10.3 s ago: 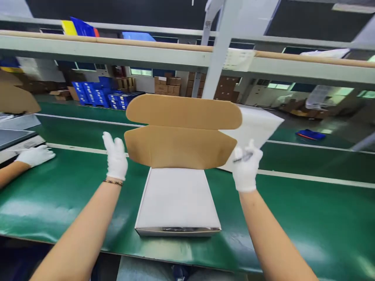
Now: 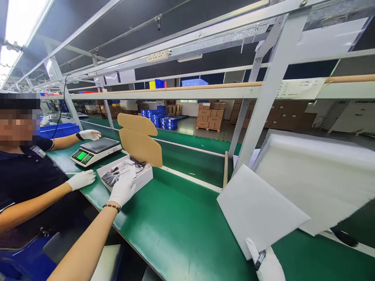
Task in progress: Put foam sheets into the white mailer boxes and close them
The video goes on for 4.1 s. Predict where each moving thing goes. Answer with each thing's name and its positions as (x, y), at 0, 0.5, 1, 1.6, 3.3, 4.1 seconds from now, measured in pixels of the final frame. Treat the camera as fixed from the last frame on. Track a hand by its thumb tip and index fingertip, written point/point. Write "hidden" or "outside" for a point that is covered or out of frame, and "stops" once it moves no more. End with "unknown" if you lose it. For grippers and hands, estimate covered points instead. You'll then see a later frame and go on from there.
white mailer box: (130, 164) (144, 180) (216, 221) (216, 221) (210, 251) (216, 227)
white foam sheet: hidden hidden (324, 249) (210, 235) hidden hidden
black marker pen: hidden hidden outside (240, 253) (298, 268) (237, 275)
left hand: (132, 184)/(131, 184) (157, 201)/(157, 203) (189, 186)/(187, 177) (205, 227)/(203, 204) (188, 192)/(195, 188) (194, 254)/(206, 227)

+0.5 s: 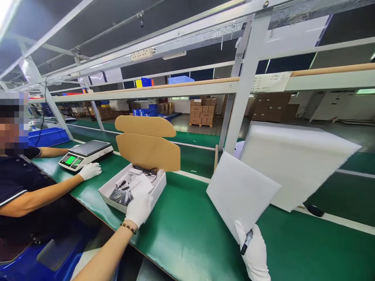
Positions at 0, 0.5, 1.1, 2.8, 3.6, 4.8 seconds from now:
white mailer box: (138, 178) (203, 208) (203, 208) (198, 234) (207, 214) (210, 198)
white foam sheet: hidden (291, 219) (201, 222) hidden hidden hidden
black marker pen: hidden outside (227, 234) (272, 239) (225, 253) (246, 243)
left hand: (151, 196)/(151, 198) (176, 178)/(177, 171) (196, 215)/(194, 196) (179, 186)/(186, 181) (187, 241)/(198, 215) unknown

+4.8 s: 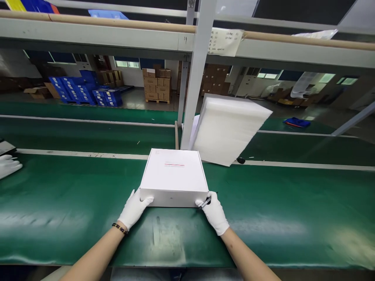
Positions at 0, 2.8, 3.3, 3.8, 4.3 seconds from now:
white mailer box: (174, 177) (172, 208) (156, 239) (235, 207) outside
black marker pen: (205, 203) (237, 155) (174, 252) (252, 216) (302, 194)
right hand: (198, 202)/(204, 197) (215, 157)/(220, 172) (148, 218)/(151, 207) (195, 201)/(189, 191) (266, 175)/(256, 176)

